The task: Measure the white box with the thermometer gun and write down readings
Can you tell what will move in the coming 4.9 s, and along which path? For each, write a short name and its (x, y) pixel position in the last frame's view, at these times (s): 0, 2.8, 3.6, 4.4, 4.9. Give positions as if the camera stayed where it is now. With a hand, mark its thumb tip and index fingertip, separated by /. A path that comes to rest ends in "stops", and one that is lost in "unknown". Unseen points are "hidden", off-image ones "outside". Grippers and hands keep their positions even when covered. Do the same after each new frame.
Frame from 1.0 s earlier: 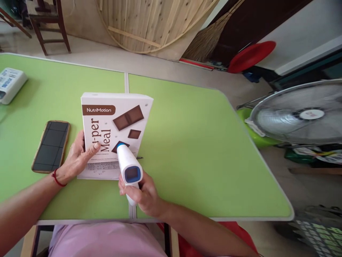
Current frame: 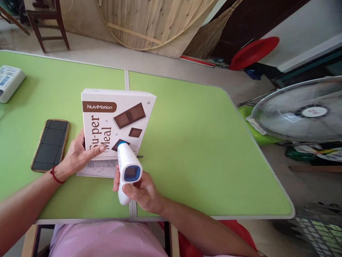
white NutriMotion box: (116, 123) (106, 100) stops
white and blue thermometer gun: (128, 168) (141, 140) stops
black pen: (140, 156) (119, 154) (186, 156) (148, 173) (147, 173)
right hand: (122, 189)/(119, 181) (138, 151)/(134, 149) (141, 159)/(143, 159) (124, 163)/(125, 168) (124, 163)/(124, 168)

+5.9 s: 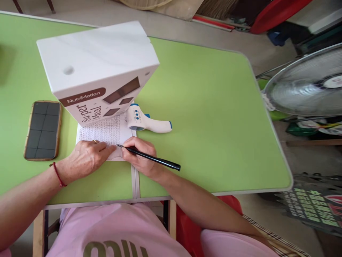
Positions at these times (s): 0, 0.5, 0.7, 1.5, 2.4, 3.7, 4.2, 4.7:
white NutriMotion box: (99, 73) (99, 73) (99, 73) (99, 73) (99, 73) (99, 73) (97, 77) (95, 81)
black pen: (150, 157) (150, 157) (151, 157) (153, 155) (153, 155) (155, 147) (120, 139) (143, 138)
left hand: (105, 150)/(111, 149) (105, 150)/(110, 149) (105, 150)/(110, 150) (104, 150)/(110, 149) (104, 150)/(109, 149) (73, 130)/(67, 130) unknown
right hand: (125, 148)/(126, 153) (125, 147)/(127, 152) (126, 148)/(127, 153) (127, 147)/(130, 152) (126, 147)/(128, 152) (142, 143)/(141, 130) (134, 138)/(133, 138) (145, 129)/(142, 114)

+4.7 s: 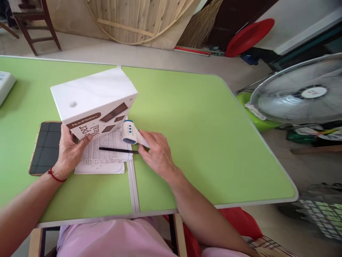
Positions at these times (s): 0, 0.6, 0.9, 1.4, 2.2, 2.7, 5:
white NutriMotion box: (95, 104) (110, 119) (111, 119) (113, 120) (113, 119) (114, 119) (96, 103)
white and blue thermometer gun: (136, 135) (128, 166) (125, 162) (125, 163) (125, 163) (124, 163) (137, 133)
left hand: (94, 135)/(80, 118) (98, 140)/(95, 126) (102, 143)/(94, 125) (100, 143)/(95, 133) (102, 143)/(94, 125) (101, 143)/(95, 128) (89, 134)/(75, 115)
right hand: (142, 143)/(137, 130) (123, 188)/(124, 175) (119, 182)/(120, 172) (119, 182)/(117, 175) (120, 181)/(119, 177) (119, 181)/(120, 178) (139, 140)/(141, 127)

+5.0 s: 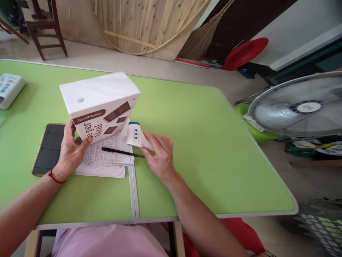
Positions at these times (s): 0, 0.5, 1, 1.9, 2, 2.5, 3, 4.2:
black pen: (123, 152) (123, 152) (125, 150) (149, 168) stops
right hand: (140, 145)/(143, 132) (140, 145)/(138, 135) (138, 152)/(136, 152) (127, 163)/(131, 167) stops

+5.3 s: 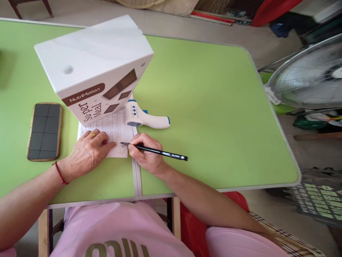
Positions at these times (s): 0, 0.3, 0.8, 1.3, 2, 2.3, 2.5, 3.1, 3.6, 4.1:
white NutriMotion box: (96, 71) (96, 71) (96, 71) (96, 71) (96, 71) (96, 71) (96, 71) (96, 71) (95, 78) (94, 81)
white and blue thermometer gun: (143, 118) (143, 118) (143, 118) (143, 118) (143, 118) (143, 118) (143, 118) (143, 118) (138, 115) (150, 118)
black pen: (154, 151) (154, 151) (155, 150) (154, 150) (153, 150) (161, 149) (165, 157) (114, 156) (116, 164) (116, 164)
left hand: (111, 146)/(111, 146) (110, 145)/(111, 146) (109, 145)/(111, 146) (109, 145)/(111, 146) (109, 145)/(111, 146) (109, 145)/(111, 146) (109, 143)/(110, 146) (99, 128)/(80, 98) (101, 123)/(82, 94) (95, 119)/(85, 100)
right hand: (129, 146)/(134, 150) (129, 146)/(135, 151) (130, 145)/(136, 151) (129, 145)/(133, 149) (128, 145)/(133, 150) (133, 142)/(137, 145) (143, 138)/(142, 136) (129, 153)/(126, 153) (137, 129)/(139, 113) (140, 139)/(145, 121)

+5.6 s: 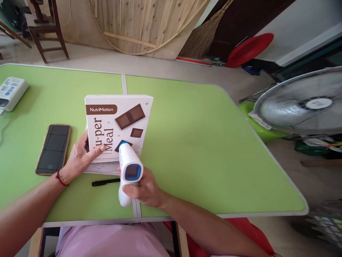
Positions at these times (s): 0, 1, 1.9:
white and blue thermometer gun: (129, 169) (131, 168) (156, 154)
right hand: (121, 187)/(125, 183) (122, 186)/(125, 182) (144, 168)/(139, 158)

